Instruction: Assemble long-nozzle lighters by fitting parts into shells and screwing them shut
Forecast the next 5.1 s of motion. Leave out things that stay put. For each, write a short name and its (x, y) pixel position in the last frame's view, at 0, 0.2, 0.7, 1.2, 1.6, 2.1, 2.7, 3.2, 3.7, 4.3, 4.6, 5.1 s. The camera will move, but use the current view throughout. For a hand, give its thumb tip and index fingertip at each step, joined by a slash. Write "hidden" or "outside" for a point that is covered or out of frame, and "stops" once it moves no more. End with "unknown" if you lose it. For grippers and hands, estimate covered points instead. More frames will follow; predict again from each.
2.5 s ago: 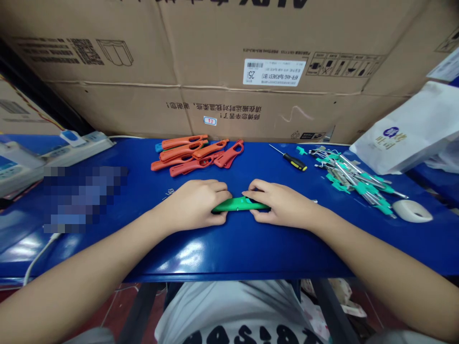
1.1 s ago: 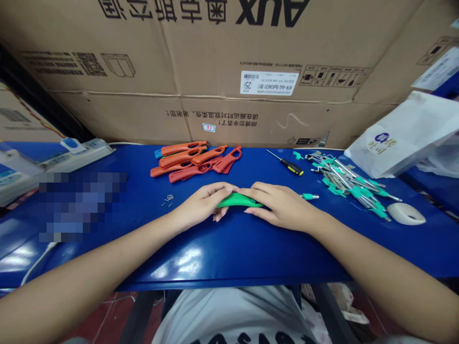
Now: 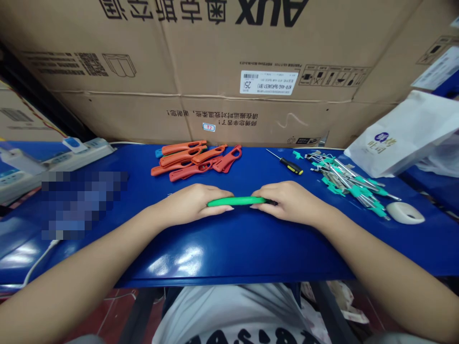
green long-nozzle lighter: (237, 202) (235, 197) (234, 193) (226, 184) (233, 196) (232, 197) (234, 204) (233, 197) (240, 190) (242, 202) (252, 209) (256, 219)
black and yellow screwdriver: (290, 166) (290, 166) (290, 166) (290, 166) (290, 166) (290, 166) (290, 166) (290, 166) (290, 166) (291, 165) (294, 162) (207, 191)
left hand: (230, 211)/(237, 204) (228, 207)/(234, 197) (225, 199)/(230, 193) (219, 192)/(222, 189) (233, 205)/(220, 213) (231, 207)/(222, 216) (230, 212)/(227, 212) (231, 205)/(232, 203) (226, 200)/(231, 184) (225, 208)/(230, 199) (236, 217)/(237, 207) (240, 229)/(243, 219)
right hand: (255, 206)/(251, 204) (258, 200)/(266, 201) (261, 201)/(262, 188) (274, 185)/(272, 183) (259, 199)/(255, 200) (260, 198)/(255, 196) (258, 204)/(256, 208) (259, 198)/(253, 194) (267, 189)/(269, 187) (281, 167)/(282, 164) (289, 164)/(293, 164) (213, 189)/(218, 190)

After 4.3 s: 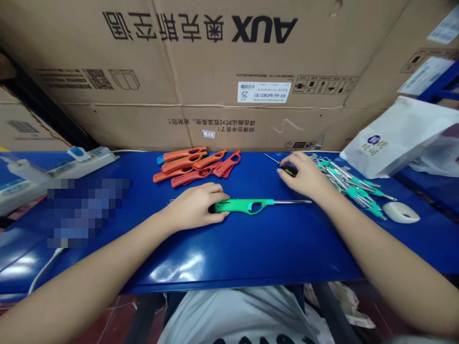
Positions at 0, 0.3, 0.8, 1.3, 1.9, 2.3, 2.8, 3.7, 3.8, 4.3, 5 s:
green long-nozzle lighter: (242, 205) (252, 212) (256, 222) (255, 221) (262, 215) (261, 213) (261, 213) (260, 214) (260, 214) stops
black and yellow screwdriver: (288, 169) (291, 165) (208, 195) (211, 191) (275, 173) (272, 177) (272, 177) (276, 185) (276, 187) (275, 188) (256, 182)
left hand: (225, 213)/(230, 203) (236, 221)/(237, 211) (241, 232)/(243, 223) (241, 231)/(244, 227) (249, 220)/(249, 202) (245, 213)/(248, 208) (245, 212)/(246, 212) (245, 220)/(249, 220) (244, 220)/(248, 221) (249, 225)/(248, 222) (246, 234)/(254, 214)
right hand: (279, 171)/(280, 168) (287, 167)/(291, 168) (214, 193)/(218, 194) (219, 185)/(226, 190) (280, 165)/(283, 172) (277, 168)/(281, 174) (277, 165)/(282, 174) (282, 183)/(274, 175) (283, 190)/(272, 178) (282, 190)/(271, 181) (255, 188)/(261, 150)

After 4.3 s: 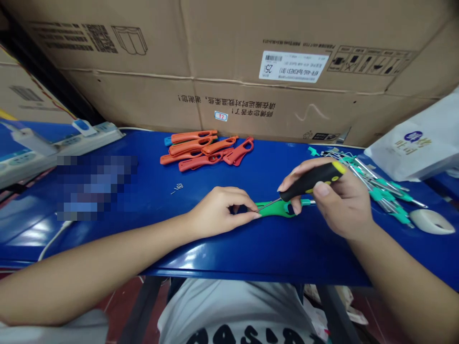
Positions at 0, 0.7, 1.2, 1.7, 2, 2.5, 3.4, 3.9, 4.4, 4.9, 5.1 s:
green long-nozzle lighter: (274, 208) (274, 212) (271, 212) (269, 213) (269, 212) (268, 212) (268, 212) (263, 214) (271, 212) (263, 213) (268, 212)
black and yellow screwdriver: (307, 183) (298, 172) (292, 173) (278, 180) (276, 182) (273, 185) (268, 182) (280, 190) (279, 189) (277, 193) (278, 196)
left hand: (261, 218)/(260, 215) (256, 227)/(266, 207) (255, 227)/(264, 209) (252, 226)/(264, 209) (253, 226)/(263, 211) (253, 225)/(261, 213) (253, 226)/(259, 217) stops
right hand: (311, 185)/(297, 173) (283, 180)/(305, 131) (277, 181)/(288, 141) (265, 191)/(268, 156) (263, 195)/(266, 159) (261, 196)/(259, 163) (266, 192)/(252, 156) (261, 197)/(260, 170) (287, 194)/(263, 167) (269, 198)/(263, 172) (288, 198)/(265, 177)

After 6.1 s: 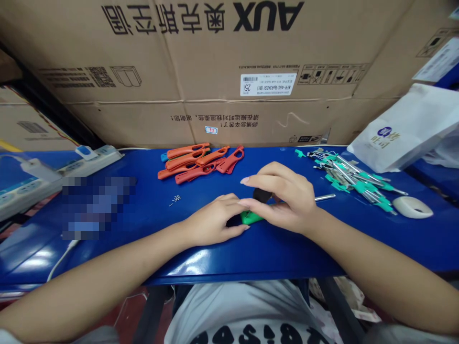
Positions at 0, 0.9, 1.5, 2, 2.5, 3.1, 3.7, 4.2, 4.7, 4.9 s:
black and yellow screwdriver: (260, 196) (254, 188) (262, 192) (257, 191) (252, 195) (250, 194) (254, 195) (251, 190) (255, 184) (255, 185)
right hand: (245, 201)/(242, 185) (263, 189)/(236, 169) (248, 200)/(239, 179) (262, 196)/(239, 173) (258, 194)/(240, 180) (256, 199)/(234, 182) (245, 206)/(236, 187) (250, 193)/(237, 179) (252, 187)/(241, 172) (246, 194)/(243, 175)

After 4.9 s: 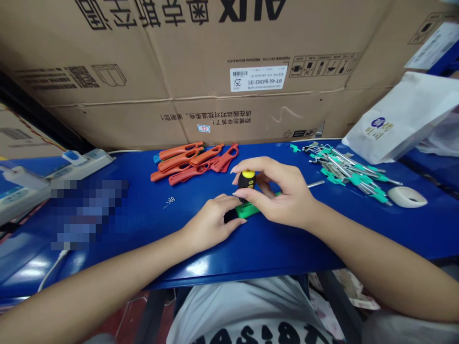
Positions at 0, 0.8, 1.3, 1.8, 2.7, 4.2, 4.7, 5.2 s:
green long-nozzle lighter: (252, 208) (253, 205) (253, 204) (259, 200) (245, 188) (257, 142) (247, 151) (243, 149)
black and yellow screwdriver: (247, 183) (249, 185) (243, 188) (272, 151) (280, 182) (282, 143) (271, 148) (255, 181)
red lighter shell half: (224, 158) (224, 158) (224, 158) (224, 158) (224, 158) (225, 155) (252, 194) (236, 186)
red lighter shell half: (227, 161) (227, 161) (227, 161) (227, 161) (227, 161) (228, 158) (254, 198) (236, 192)
red lighter shell: (189, 174) (189, 174) (189, 174) (189, 174) (189, 174) (189, 174) (195, 180) (207, 180)
left hand: (245, 220)/(248, 213) (247, 219)/(249, 209) (246, 219)/(248, 211) (239, 215)/(247, 198) (228, 189)/(232, 185) (234, 165)/(232, 155) (240, 197)/(258, 192) (205, 186)/(219, 172)
right hand: (238, 193)/(234, 174) (233, 197)/(238, 182) (243, 196)/(224, 180) (273, 145)/(264, 120) (270, 193)/(274, 195) (278, 149)/(276, 145) (268, 154)/(266, 151) (240, 200)/(246, 183)

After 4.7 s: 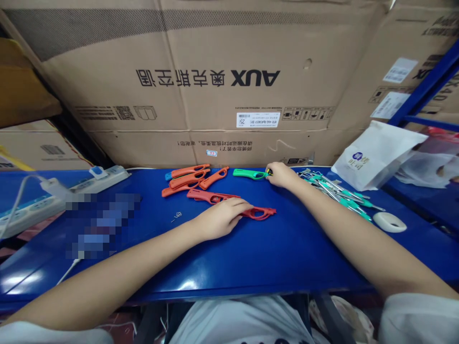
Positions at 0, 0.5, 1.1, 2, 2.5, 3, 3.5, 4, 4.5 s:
black and yellow screwdriver: (270, 172) (255, 201) (258, 216) (259, 217) (260, 217) (264, 204) (279, 200) (268, 192) (271, 189)
red lighter shell half: (252, 211) (239, 204) (241, 216) (242, 217) (241, 217) (246, 210) (260, 214) (249, 235) (249, 235)
red lighter shell half: (254, 215) (238, 210) (239, 223) (240, 224) (240, 224) (242, 224) (229, 216) (242, 212) (246, 212)
red lighter shell: (209, 197) (216, 197) (221, 193) (223, 193) (212, 186) stops
left hand: (242, 215)/(257, 210) (211, 203)/(224, 191) (225, 199)/(230, 187) (223, 197)/(227, 185) (210, 191)/(216, 186) (230, 197)/(233, 192) (231, 223)/(232, 220) (236, 224)/(242, 217) (231, 231)/(243, 225)
right hand: (267, 177)/(265, 174) (242, 217)/(247, 203) (251, 230)/(252, 218) (252, 230)/(255, 220) (253, 230)/(254, 219) (251, 207)/(250, 210) (262, 209)/(264, 215) (264, 199)/(259, 195) (276, 191)/(266, 193)

